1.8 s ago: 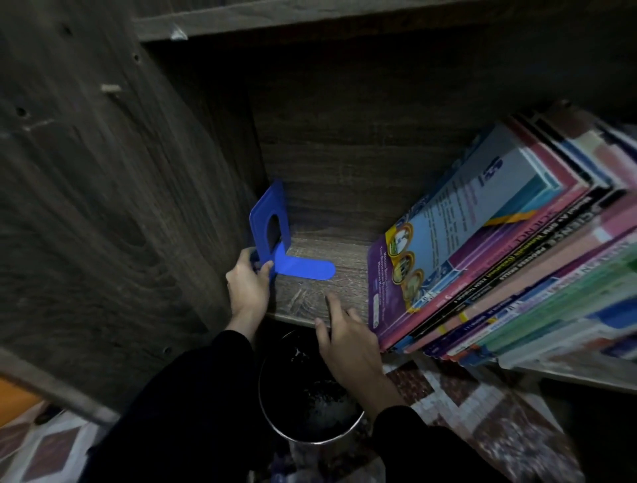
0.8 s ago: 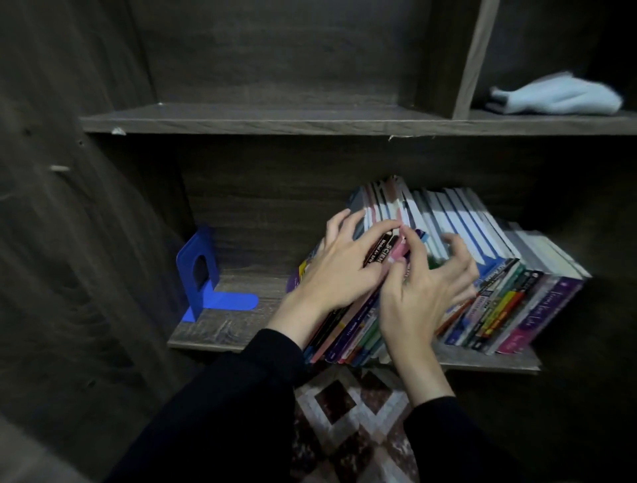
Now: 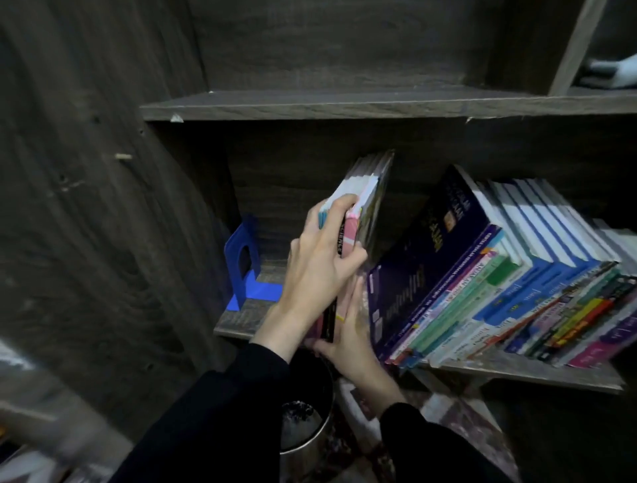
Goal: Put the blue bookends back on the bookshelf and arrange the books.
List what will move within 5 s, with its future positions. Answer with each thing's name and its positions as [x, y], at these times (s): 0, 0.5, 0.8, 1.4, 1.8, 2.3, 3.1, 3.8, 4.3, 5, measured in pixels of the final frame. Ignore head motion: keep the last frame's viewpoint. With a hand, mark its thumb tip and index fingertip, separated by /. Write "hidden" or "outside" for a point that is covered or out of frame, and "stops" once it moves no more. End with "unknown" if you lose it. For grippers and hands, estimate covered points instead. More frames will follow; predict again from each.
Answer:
bunch of tall pink workbooks: [348, 234] [276, 229] [235, 239] [223, 241] [227, 242] [234, 240] [201, 258] stops
bunch of navy and purple workbooks: [433, 264] [433, 264] [433, 264] [433, 264] [433, 264] [430, 265] [397, 251] [265, 244] [257, 241] [257, 238]
left hand: [362, 245]/[357, 196] [268, 233]/[259, 193] [216, 224]/[177, 176] [230, 286]/[181, 239] [238, 295]/[192, 230] [262, 273]/[197, 230] [423, 217]/[418, 170] [243, 208]/[226, 173] [262, 292]/[182, 261] [257, 290]/[179, 261]
right hand: [304, 339]/[362, 272] [251, 325]/[292, 266] [228, 327]/[259, 260] [260, 327]/[267, 260] [362, 274]/[364, 233] [446, 259]/[497, 241] [380, 275]/[403, 228] [249, 332]/[271, 272] [252, 342]/[265, 274] [256, 343]/[264, 275]

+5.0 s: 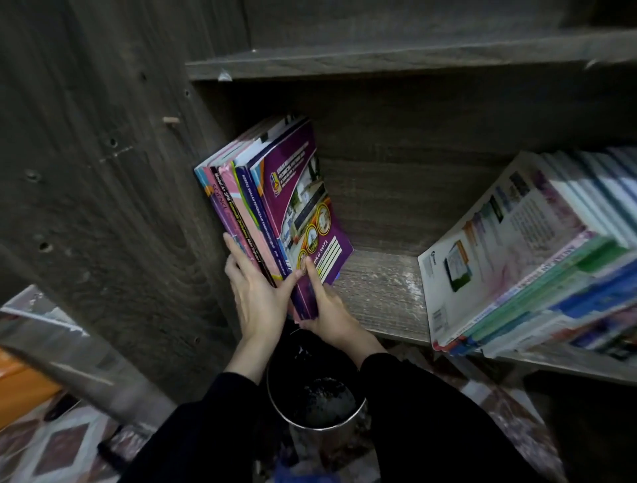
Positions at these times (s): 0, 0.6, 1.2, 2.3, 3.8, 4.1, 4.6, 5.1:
bunch of navy and purple workbooks: [297, 214] [266, 225] stops
bunch of green, white and blue textbooks: [518, 259] [518, 259] [538, 243] [396, 220] [321, 226] [308, 235] stops
bunch of blue textbooks with black Hot Tips book: [587, 299] [587, 299] [587, 299] [587, 299] [587, 299] [587, 299] outside outside
left hand: [303, 268]/[224, 235] [554, 252]/[558, 184] [633, 274]/outside [411, 217]/[400, 174] [350, 321]/[340, 310] [451, 317]/[458, 300] outside outside/[617, 172]
right hand: [298, 321]/[308, 252] outside [631, 291]/[635, 231] [362, 319]/[409, 253] [334, 322]/[346, 254] [486, 273]/[472, 230] outside [599, 284]/outside

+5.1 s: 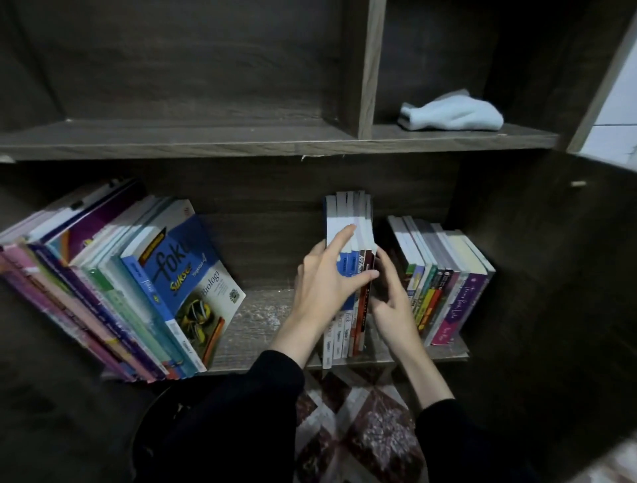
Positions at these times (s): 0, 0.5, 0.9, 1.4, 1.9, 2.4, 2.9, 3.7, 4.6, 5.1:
bunch of blue textbooks with black Hot Tips book: [350, 274] [342, 270] [336, 269] [251, 267] [207, 274] [208, 278] [207, 278] [190, 281] stops
bunch of paperbacks with thick purple novel: [458, 281] [458, 281] [458, 281] [458, 281] [458, 281] [458, 281] [458, 281] [367, 304] [402, 276] [445, 271]
left hand: [379, 268]/[354, 220] [369, 247]/[348, 222] [357, 245]/[339, 222] [259, 251]/[243, 227] [200, 298]/[154, 268] [235, 333]/[181, 330] [185, 361]/[123, 344] [298, 351]/[288, 335] [410, 277]/[373, 262] [478, 287]/[441, 255]
right hand: [366, 297]/[374, 242] [329, 346]/[357, 285] [314, 353]/[354, 291] [216, 352]/[268, 290] [204, 350]/[241, 293] [216, 332]/[241, 293] [202, 357]/[240, 288] [319, 343]/[309, 300] [388, 318]/[410, 279] [415, 324]/[477, 305]

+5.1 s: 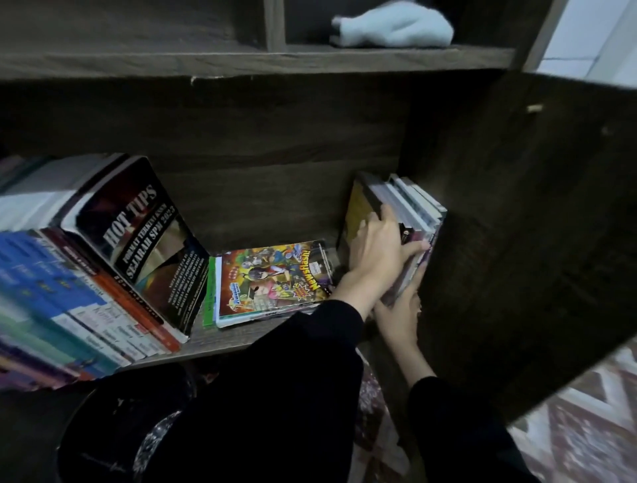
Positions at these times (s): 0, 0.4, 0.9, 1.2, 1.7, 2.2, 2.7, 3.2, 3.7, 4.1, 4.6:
bunch of small colourful comic books: [271, 282] [271, 282] [271, 282] [278, 277] [275, 277] [275, 268] [197, 241] [180, 247] [180, 249] [175, 250] [137, 236]
left hand: [428, 241]/[390, 208] [398, 239]/[366, 197] [278, 289]/[259, 265] [239, 304]/[210, 306] [244, 295]/[205, 294] [256, 275]/[227, 254] [187, 238]/[166, 194] [161, 309]/[111, 252] [177, 329]/[116, 263] [179, 330]/[109, 266] [221, 296]/[171, 237]
right hand: [366, 286]/[428, 259] [357, 276]/[411, 254] [364, 260]/[385, 215] [359, 263]/[384, 214] [292, 336]/[287, 280] [288, 320]/[291, 273] [186, 311]/[212, 255] [182, 317]/[199, 244] [193, 321]/[205, 250] [184, 314]/[206, 252] [264, 263]/[262, 229]

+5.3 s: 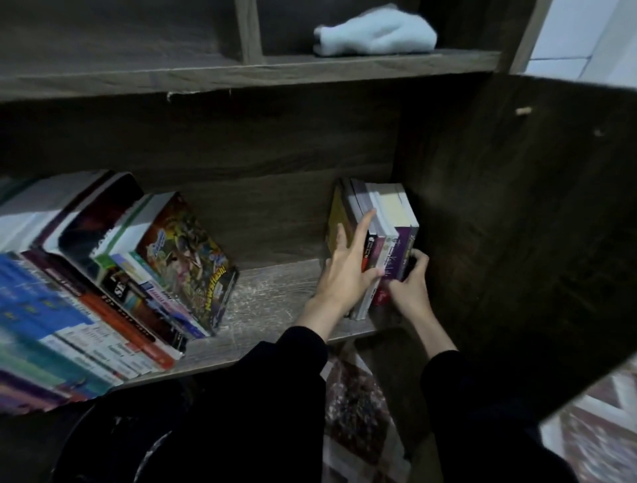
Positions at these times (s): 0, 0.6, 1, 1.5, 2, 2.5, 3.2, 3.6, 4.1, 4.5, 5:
bunch of paperbacks with thick purple novel: [376, 244] [283, 256] [228, 261] [225, 261] [220, 259] [219, 260] [208, 269] stops
left hand: [380, 269]/[372, 206] [281, 277]/[263, 222] [224, 278]/[181, 222] [212, 300]/[155, 227] [201, 314]/[157, 230] [203, 307]/[157, 229] [89, 375]/outside [80, 376]/outside outside outside [66, 404]/outside
right hand: [377, 277]/[403, 250] [290, 303]/[306, 247] [214, 327]/[253, 242] [218, 325]/[253, 251] [219, 329]/[254, 254] [246, 309]/[259, 254] [134, 371]/[173, 308] [127, 366]/[161, 314] [59, 400]/[43, 371] [83, 445]/[58, 398] [110, 404]/[110, 378]

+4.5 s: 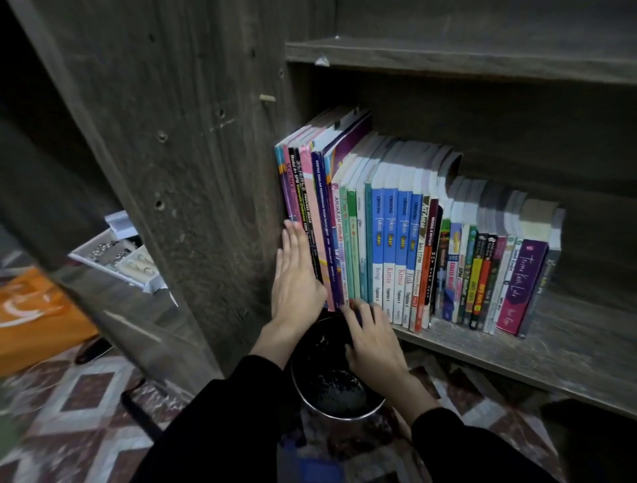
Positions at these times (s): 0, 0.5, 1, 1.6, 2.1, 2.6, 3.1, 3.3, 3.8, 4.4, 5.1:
left hand: [308, 277]/[291, 219] [354, 318]/[308, 285] [369, 307]/[344, 297] [400, 322]/[340, 293] [485, 297]/[486, 240] [477, 285]/[527, 216] [509, 290]/[527, 211] [505, 290]/[519, 207] [501, 290]/[509, 216] [503, 290]/[516, 209] [501, 292]/[512, 210]
right hand: [350, 353]/[346, 309] [375, 334]/[380, 315] [366, 347]/[379, 305] [392, 341]/[423, 303] [541, 297]/[555, 290] [541, 272]/[514, 275] [550, 268]/[547, 259] [489, 298]/[549, 259] [494, 313]/[548, 258] [488, 312]/[552, 257] [510, 305]/[543, 264]

